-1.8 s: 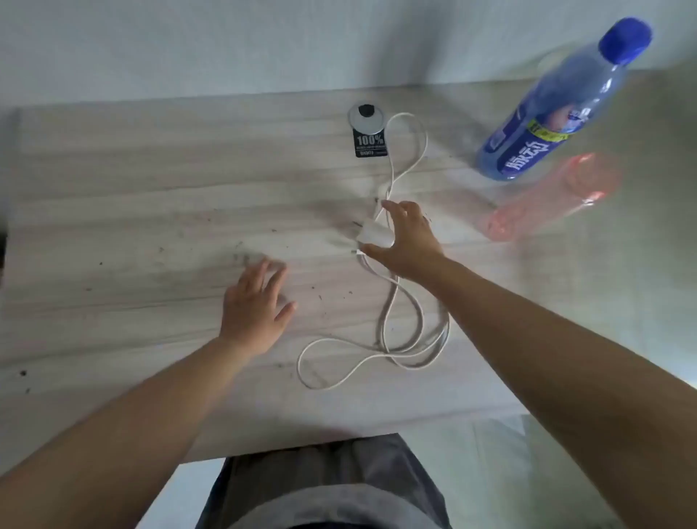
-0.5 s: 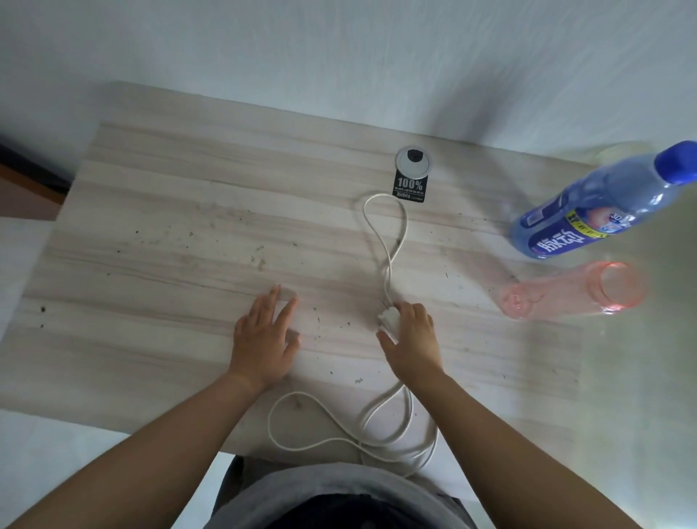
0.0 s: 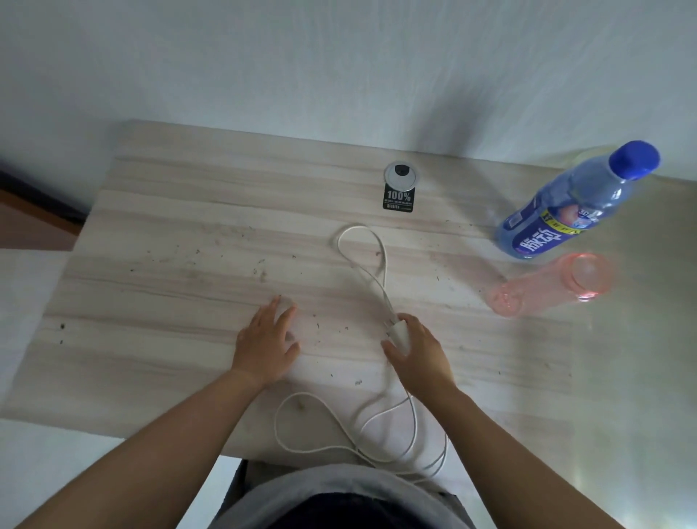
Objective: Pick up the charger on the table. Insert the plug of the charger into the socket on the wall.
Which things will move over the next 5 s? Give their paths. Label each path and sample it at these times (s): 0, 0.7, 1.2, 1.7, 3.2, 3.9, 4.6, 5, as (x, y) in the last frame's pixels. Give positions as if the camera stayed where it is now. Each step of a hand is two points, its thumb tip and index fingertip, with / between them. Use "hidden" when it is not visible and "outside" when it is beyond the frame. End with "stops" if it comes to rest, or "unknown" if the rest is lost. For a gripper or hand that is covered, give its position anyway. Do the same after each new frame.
white charger with cable: (400, 336) (146, 457) outside outside hidden hidden hidden hidden
left hand: (297, 342)/(292, 306) outside/(73, 504) outside outside unknown
right hand: (385, 339)/(396, 317) (122, 484)/(129, 439) outside outside unknown

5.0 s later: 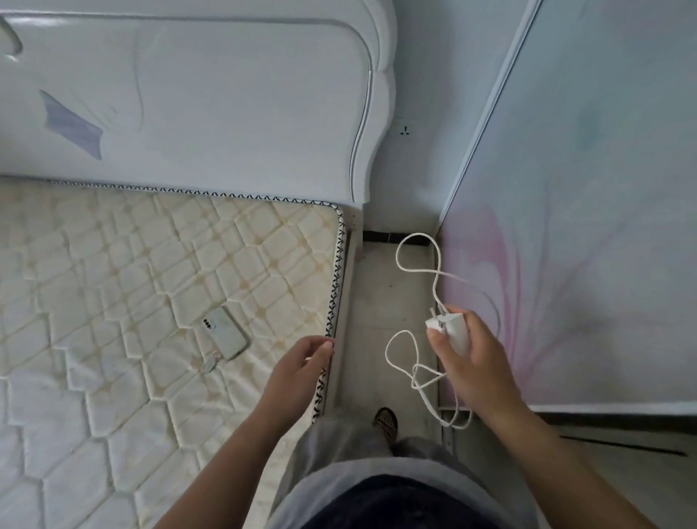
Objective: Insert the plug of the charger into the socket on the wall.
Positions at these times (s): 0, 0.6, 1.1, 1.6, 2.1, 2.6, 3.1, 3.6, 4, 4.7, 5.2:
white charger with cable: (450, 333) (426, 174) (421, 124) (424, 135) (416, 153) (409, 142) (408, 138) (406, 133) stops
left hand: (328, 344)/(339, 342) (339, 172)/(346, 174) (378, 150)/(381, 149) (412, 160)/(414, 156) (380, 175)/(385, 173) (371, 175)/(375, 177) (367, 170)/(370, 174) (363, 168)/(366, 172) (361, 168)/(364, 171) stops
right hand: (432, 328)/(438, 314) (410, 171)/(419, 168) (410, 121)/(417, 120) (416, 127)/(419, 134) (411, 152)/(416, 155) (402, 144)/(411, 148) (403, 140)/(409, 143) (401, 139)/(404, 139) (400, 142)/(402, 144) (396, 135)/(403, 140) (402, 141)/(400, 148)

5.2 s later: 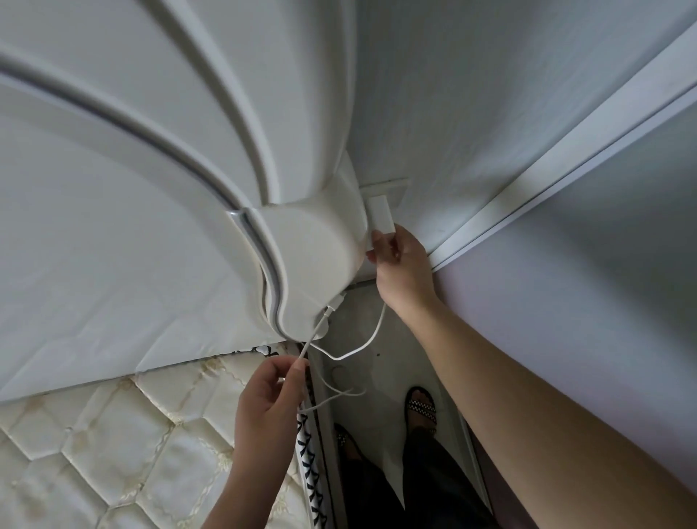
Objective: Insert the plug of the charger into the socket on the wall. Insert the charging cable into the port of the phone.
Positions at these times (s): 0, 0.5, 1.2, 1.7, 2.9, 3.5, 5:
white charger with cable: (379, 216) (355, 364) outside outside outside outside outside
left hand: (299, 361)/(309, 374) (272, 418)/(283, 425) outside outside outside outside outside
right hand: (375, 233)/(372, 241) (361, 342)/(356, 332) outside outside outside outside outside

